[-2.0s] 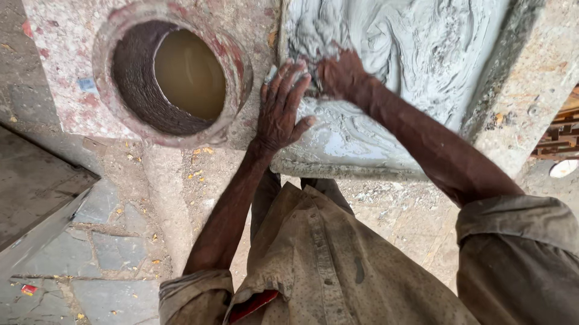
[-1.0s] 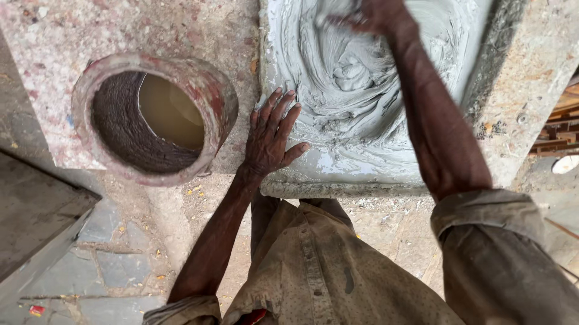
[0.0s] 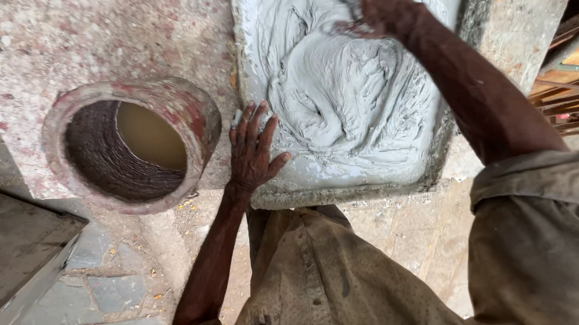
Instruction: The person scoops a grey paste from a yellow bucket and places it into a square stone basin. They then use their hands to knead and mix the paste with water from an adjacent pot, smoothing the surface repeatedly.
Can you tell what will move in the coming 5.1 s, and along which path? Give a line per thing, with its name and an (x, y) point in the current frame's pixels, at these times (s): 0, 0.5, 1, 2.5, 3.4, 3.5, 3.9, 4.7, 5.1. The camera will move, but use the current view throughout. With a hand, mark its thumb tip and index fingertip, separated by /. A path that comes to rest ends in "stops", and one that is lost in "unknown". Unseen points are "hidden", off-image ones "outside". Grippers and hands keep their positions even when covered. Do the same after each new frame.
grey paste: (344, 81) (334, 84) (340, 84) (359, 76) (348, 82) (346, 82) (354, 79) (342, 83) (336, 89)
left hand: (289, 152)/(274, 116) (286, 147)/(275, 112) (284, 156)/(274, 120) (285, 141)/(274, 101) (288, 146)/(275, 111) (289, 146)/(275, 111) (287, 140)/(276, 103) (284, 146)/(271, 112) (285, 142)/(274, 108)
right hand: (360, 36)/(365, 21) (381, 112)/(393, 110) (363, 111)/(350, 107) (285, 89)/(291, 87) unknown

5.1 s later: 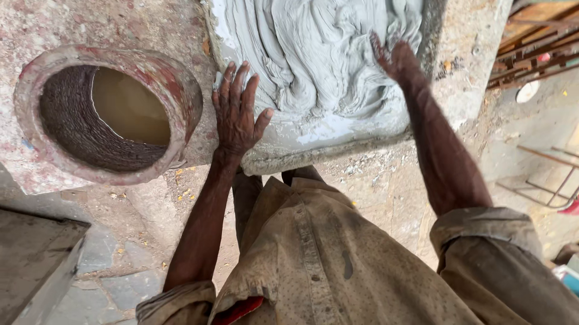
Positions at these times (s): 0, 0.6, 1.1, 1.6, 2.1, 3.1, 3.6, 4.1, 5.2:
grey paste: (317, 56) (321, 59) (320, 27) (319, 32) (332, 45) (327, 39) (325, 36) hidden (319, 44)
left hand: (270, 109)/(254, 76) (269, 115)/(255, 81) (265, 112)/(249, 79) (268, 106)/(251, 72) (271, 107)/(255, 74) (272, 111)/(253, 76) (266, 103)/(247, 70) (261, 108)/(242, 77) (264, 113)/(244, 81)
right hand: (374, 49)/(390, 29) (356, 91)/(344, 86) outside (344, 43)/(357, 20) outside unknown

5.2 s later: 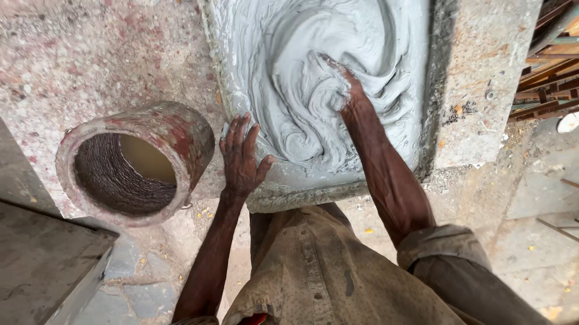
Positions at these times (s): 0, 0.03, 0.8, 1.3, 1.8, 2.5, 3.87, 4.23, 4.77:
grey paste: (330, 86) (329, 83) (325, 106) (334, 103) (335, 83) (335, 103) (353, 104) (353, 108) (356, 96)
left hand: (272, 155)/(255, 125) (271, 155)/(254, 124) (269, 146)/(254, 117) (274, 141)/(263, 113) (271, 153)/(259, 124) (275, 143)/(258, 113) (271, 139)/(250, 108) stops
right hand: (337, 59)/(323, 65) (335, 59)/(321, 64) (389, 94)/(408, 73) (381, 143)/(377, 130) (344, 94)/(336, 89) (345, 91)/(352, 60) (357, 144)/(343, 124) (314, 166)/(302, 154) (292, 135)/(278, 144)

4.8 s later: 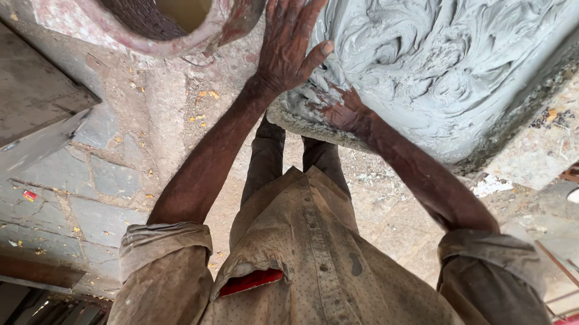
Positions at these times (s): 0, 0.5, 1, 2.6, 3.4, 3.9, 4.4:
grey paste: (430, 59) (429, 58) (425, 58) (440, 21) (434, 36) (440, 34) (438, 20)
left hand: (328, 49)/outside (325, 50)/outside (323, 48)/outside (329, 55)/(327, 2) (335, 58)/(333, 8) (332, 53)/outside (336, 54)/(330, 2)
right hand: (336, 72)/(315, 76) (442, 64)/(431, 48) (347, 79)/(328, 79) outside outside (369, 71)/(370, 44) outside

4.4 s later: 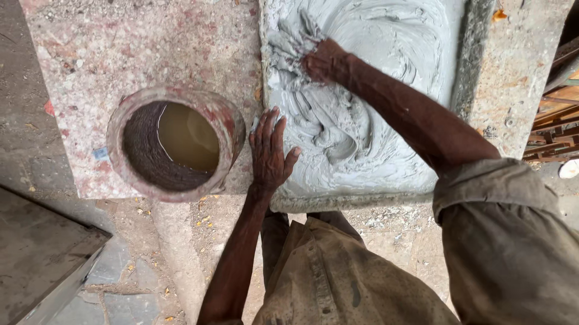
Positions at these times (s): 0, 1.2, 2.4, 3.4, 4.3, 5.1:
grey paste: (362, 95) (353, 115) (358, 101) (373, 116) (363, 102) (355, 97)
right hand: (309, 70)/(303, 55) (391, 138)/(405, 140) (393, 70)/(415, 47) (304, 160)/(302, 147) (339, 56)/(346, 47) (392, 43)/(404, 38)

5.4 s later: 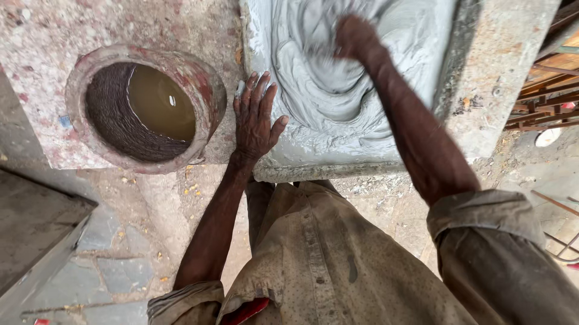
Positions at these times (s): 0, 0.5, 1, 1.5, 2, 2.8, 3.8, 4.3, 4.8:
grey paste: (351, 72) (350, 63) (345, 85) (343, 86) (350, 57) (352, 64) (350, 83) (345, 95) (352, 97)
left hand: (285, 116)/(272, 86) (285, 115)/(271, 85) (281, 115)/(267, 86) (285, 115)/(275, 86) (282, 120)/(270, 91) (287, 108)/(273, 81) (286, 103)/(273, 74) (280, 107)/(269, 81) (280, 110)/(271, 82)
right hand: (329, 57)/(341, 41) (357, 40)/(372, 21) (418, 43)/(406, 28) (380, 128)/(373, 119) (361, 52)/(360, 46) (376, 12)/(389, 2) (367, 83)/(375, 60) (415, 73)/(440, 55) unknown

